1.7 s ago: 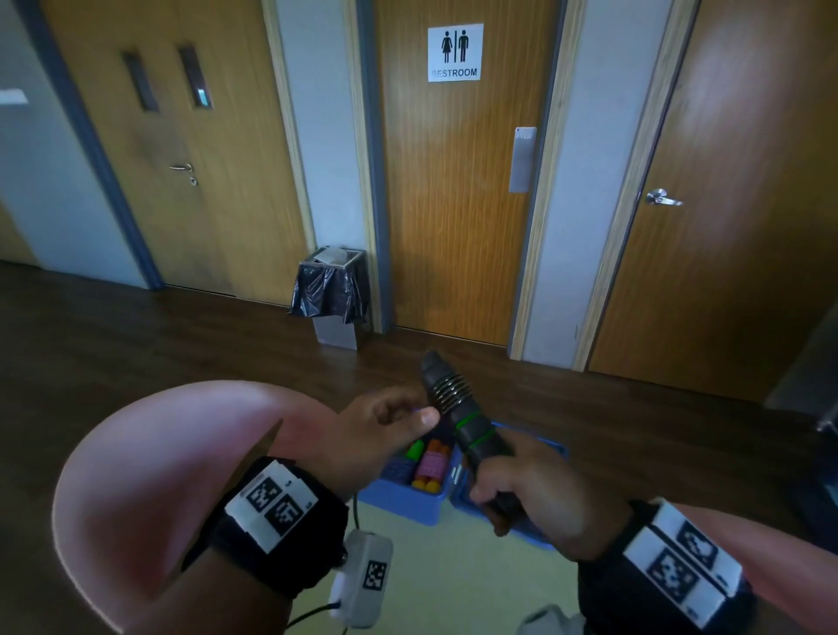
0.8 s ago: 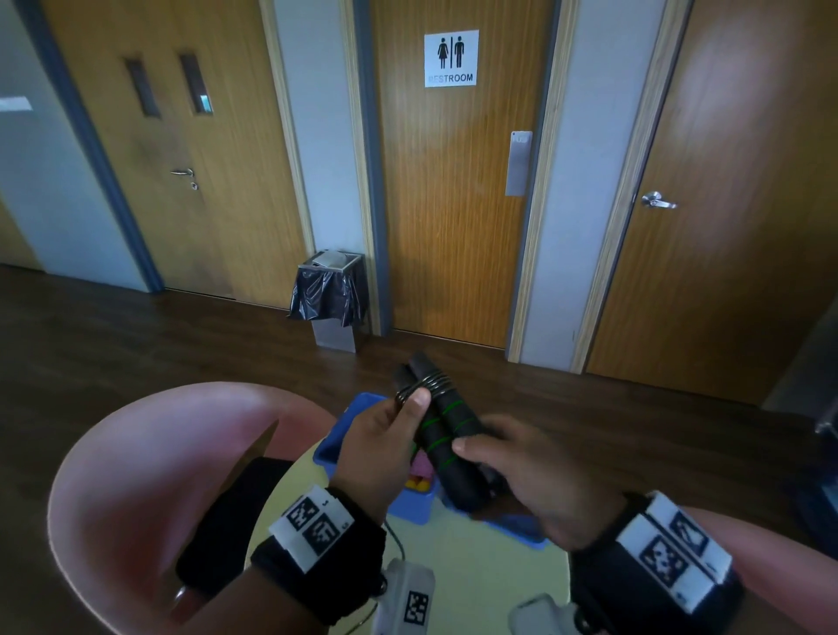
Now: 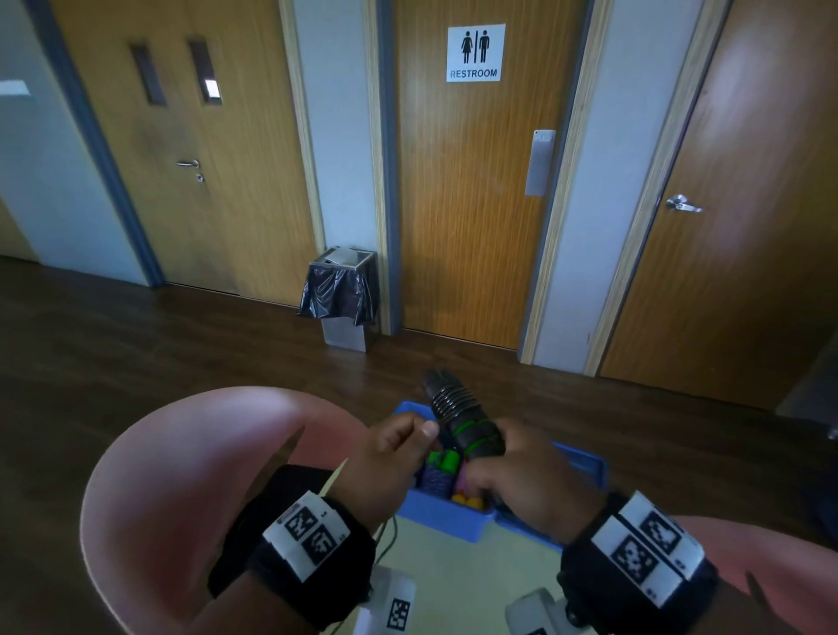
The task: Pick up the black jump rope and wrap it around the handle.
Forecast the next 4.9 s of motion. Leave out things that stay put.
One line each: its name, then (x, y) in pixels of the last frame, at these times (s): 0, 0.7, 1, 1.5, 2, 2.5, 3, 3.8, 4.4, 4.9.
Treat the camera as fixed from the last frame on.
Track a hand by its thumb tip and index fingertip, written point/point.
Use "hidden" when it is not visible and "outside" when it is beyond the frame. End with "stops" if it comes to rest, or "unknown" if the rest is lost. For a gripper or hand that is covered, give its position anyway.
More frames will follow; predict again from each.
black jump rope with green-striped handles: (471, 428) (361, 409) (361, 403) (350, 404) (315, 401) (300, 399) (319, 407) (363, 410) (507, 443) (587, 443)
left hand: (435, 421)/(423, 456) (350, 388)/(370, 392) (343, 380)/(364, 374) (312, 391)/(304, 422) (277, 378)/(335, 423) (288, 370)/(323, 366) (287, 386)/(306, 406) (322, 412)/(310, 426) (482, 419)/(511, 413) (589, 426)/(562, 411)
right hand: (462, 491)/(466, 462) (340, 450)/(346, 436) (327, 442)/(344, 434) (321, 432)/(329, 432) (269, 429)/(285, 424) (252, 442)/(277, 430) (291, 460)/(303, 451) (339, 465)/(347, 453) (519, 470)/(460, 465) (579, 503)/(571, 455)

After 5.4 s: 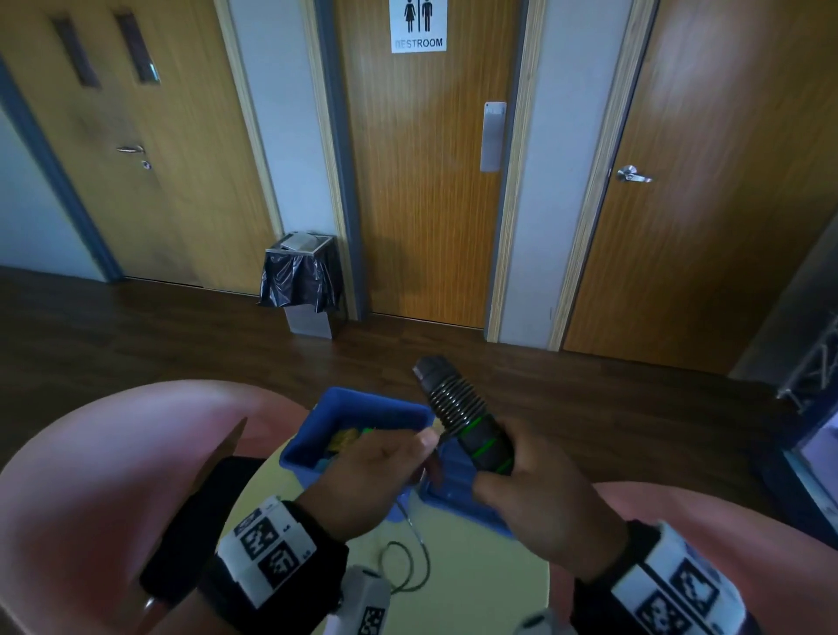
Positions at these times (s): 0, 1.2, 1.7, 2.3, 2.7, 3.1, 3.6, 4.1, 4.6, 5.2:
black jump rope with green-striped handles: (477, 428) (199, 395) (159, 405) (180, 393) (172, 394) (136, 404) (175, 385) (218, 390) (215, 391) (161, 411)
left hand: (429, 431)/(433, 483) (175, 378)/(216, 390) (136, 395)/(194, 365) (142, 391)/(131, 448) (129, 397)/(111, 437) (113, 405)/(131, 441) (173, 372)/(177, 382) (208, 377)/(226, 386) (158, 406)/(163, 450) (137, 410)/(186, 440)
right hand: (474, 483)/(477, 455) (169, 413)/(142, 408) (92, 447)/(175, 403) (172, 434)/(191, 399) (141, 453)/(178, 415) (91, 457)/(108, 444) (148, 417)/(200, 378) (188, 422)/(227, 383) (180, 437)/(217, 403) (72, 449)/(120, 455)

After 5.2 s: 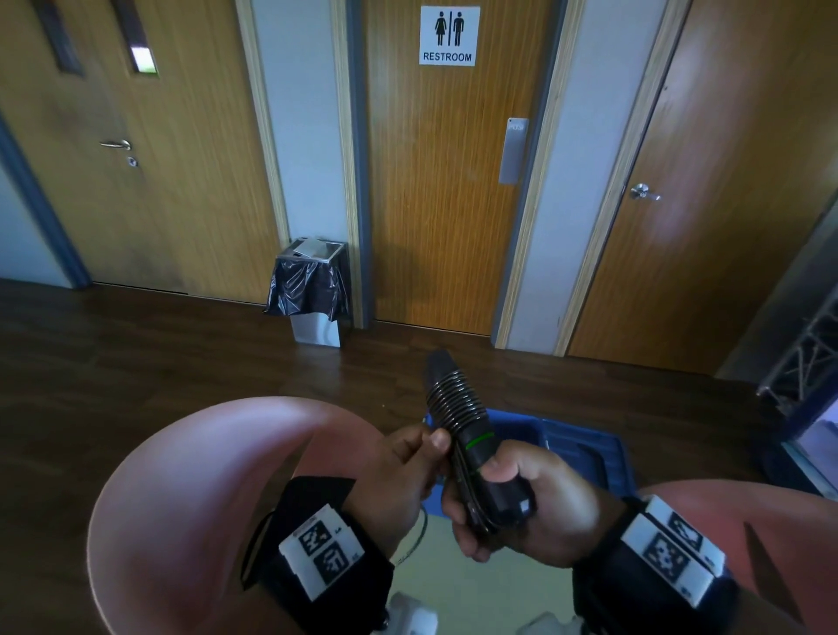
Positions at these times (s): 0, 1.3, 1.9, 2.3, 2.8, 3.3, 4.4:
black jump rope with green-striped handles: (474, 439) (682, 467) (748, 492) (772, 500) (698, 465) (571, 438) (425, 395)
left hand: (445, 438)/(448, 467) (689, 443)/(662, 477) (725, 502)/(714, 554) (811, 517)/(730, 506) (730, 451)/(680, 440) (562, 443)/(550, 482) (396, 409)/(400, 431)
right hand: (485, 486)/(437, 487) (681, 510)/(692, 476) (769, 557)/(752, 509) outside/(756, 550) (721, 511)/(691, 489) (573, 475)/(567, 464) (414, 426)/(408, 421)

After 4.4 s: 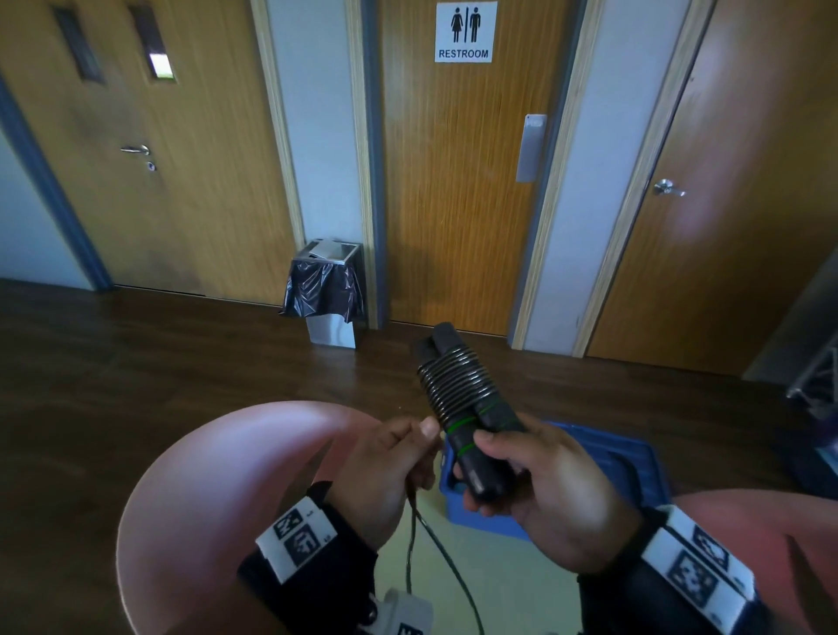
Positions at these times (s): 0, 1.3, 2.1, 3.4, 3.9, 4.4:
black jump rope with green-striped handles: (470, 411) (486, 422) (564, 426) (793, 459) (786, 449) (803, 470)
left hand: (440, 427)/(441, 447) (450, 429)/(434, 493) (519, 460)/(513, 490) (784, 457)/(763, 444) (774, 475)/(789, 533) (805, 496)/(804, 529)
right hand: (462, 446)/(452, 438) (479, 445)/(494, 465) (572, 440)/(578, 476) outside/(810, 446) (795, 504)/(770, 449) outside/(761, 490)

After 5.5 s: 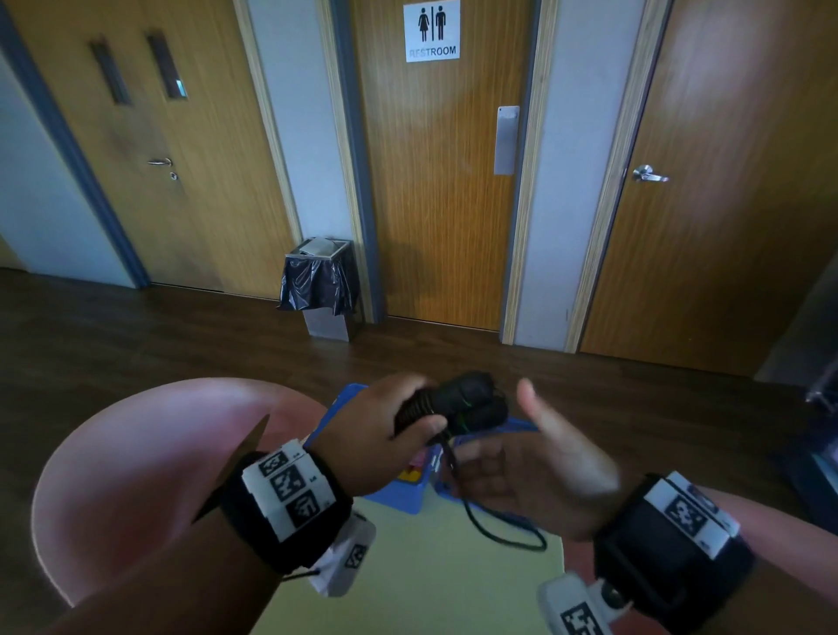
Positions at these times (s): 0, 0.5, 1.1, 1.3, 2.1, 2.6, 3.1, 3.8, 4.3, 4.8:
black jump rope with green-striped handles: (445, 407) (418, 465) (428, 488) (429, 496) (404, 487) (409, 454) (373, 438) (372, 407) (386, 403) (393, 396)
left hand: (441, 416)/(444, 402) (419, 444)/(415, 453) (425, 459)/(437, 468) (425, 462)/(445, 471) (395, 446)/(422, 471) (394, 407)/(427, 436) (359, 388)/(408, 427) (363, 365)/(400, 396) (377, 370)/(405, 401) (378, 363)/(419, 392)
right hand: (501, 387)/(442, 466) (444, 451)/(472, 455) (488, 415)/(505, 446) (490, 417)/(504, 455) (434, 480)/(442, 440) (436, 426)/(422, 506) (354, 526)/(393, 426) (334, 512)/(383, 424) (365, 493)/(407, 444) (388, 483)/(395, 424)

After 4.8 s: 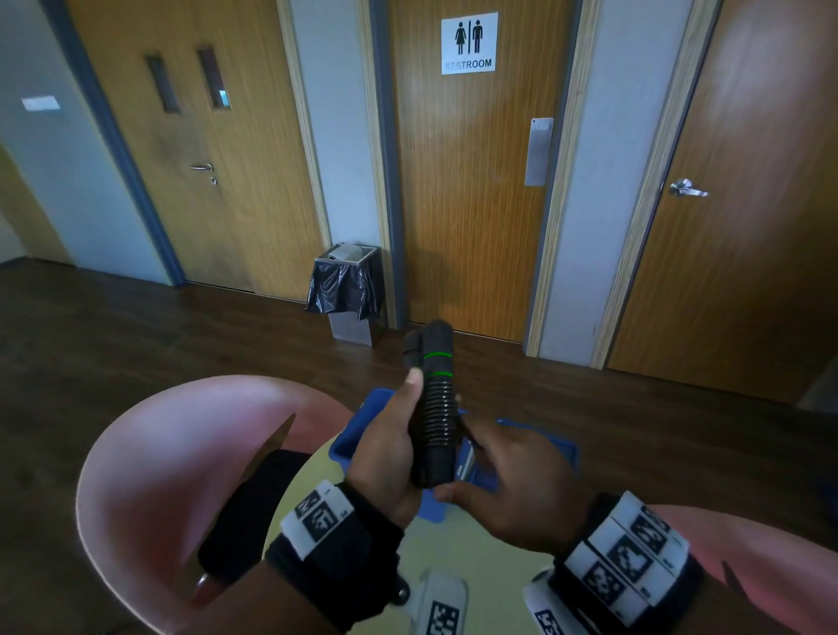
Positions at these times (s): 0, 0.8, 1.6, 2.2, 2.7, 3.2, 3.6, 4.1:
black jump rope with green-striped handles: (433, 403) (320, 386) (272, 355) (274, 350) (274, 369) (249, 401) (234, 411) (318, 395)
left hand: (420, 369)/(456, 400) (331, 361)/(346, 382) (283, 329)/(293, 350) (294, 356)/(280, 348) (290, 386)/(283, 363) (263, 356)/(274, 395) (255, 343)/(302, 382) (300, 377)/(295, 393)
right hand: (430, 489)/(433, 431) (315, 387)/(313, 396) (289, 394)/(297, 404) (276, 420)/(286, 422) (275, 418)/(284, 419) (242, 388)/(252, 408) (227, 402)/(259, 351) (312, 398)/(346, 406)

